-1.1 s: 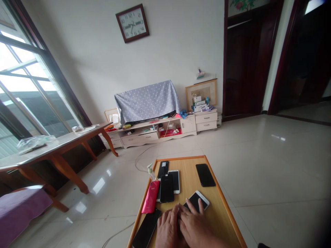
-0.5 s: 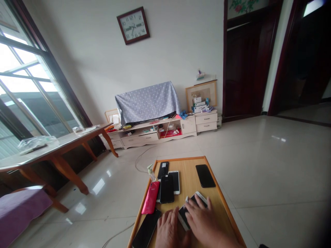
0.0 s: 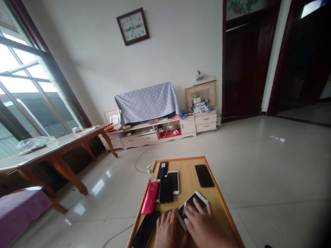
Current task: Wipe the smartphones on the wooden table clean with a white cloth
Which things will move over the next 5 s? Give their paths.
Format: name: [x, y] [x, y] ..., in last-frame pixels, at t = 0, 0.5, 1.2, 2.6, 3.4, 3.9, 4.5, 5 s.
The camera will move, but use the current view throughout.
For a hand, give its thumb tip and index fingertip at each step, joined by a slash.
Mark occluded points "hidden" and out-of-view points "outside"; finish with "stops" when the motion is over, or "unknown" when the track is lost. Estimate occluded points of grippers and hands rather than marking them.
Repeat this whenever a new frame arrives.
small white cloth: [185, 205] [181, 213] [197, 201] [190, 217] [197, 207] [198, 201] [192, 204] [191, 199]
right hand: [187, 220]/[182, 209] [182, 230]/[178, 218] [194, 210]/[193, 202] [190, 241]/[186, 224] [192, 223]/[192, 211] [194, 214]/[195, 203] [187, 219]/[188, 207] [188, 213]/[188, 202]

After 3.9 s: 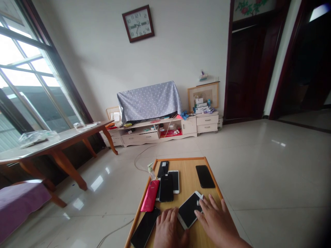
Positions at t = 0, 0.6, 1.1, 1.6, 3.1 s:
small white cloth: [200, 201] [193, 204] [193, 199] [194, 197] [191, 195]
right hand: [195, 214]/[196, 203] [188, 218]/[189, 207] [189, 213]/[189, 201] [189, 209]/[189, 199] [187, 206]/[185, 198]

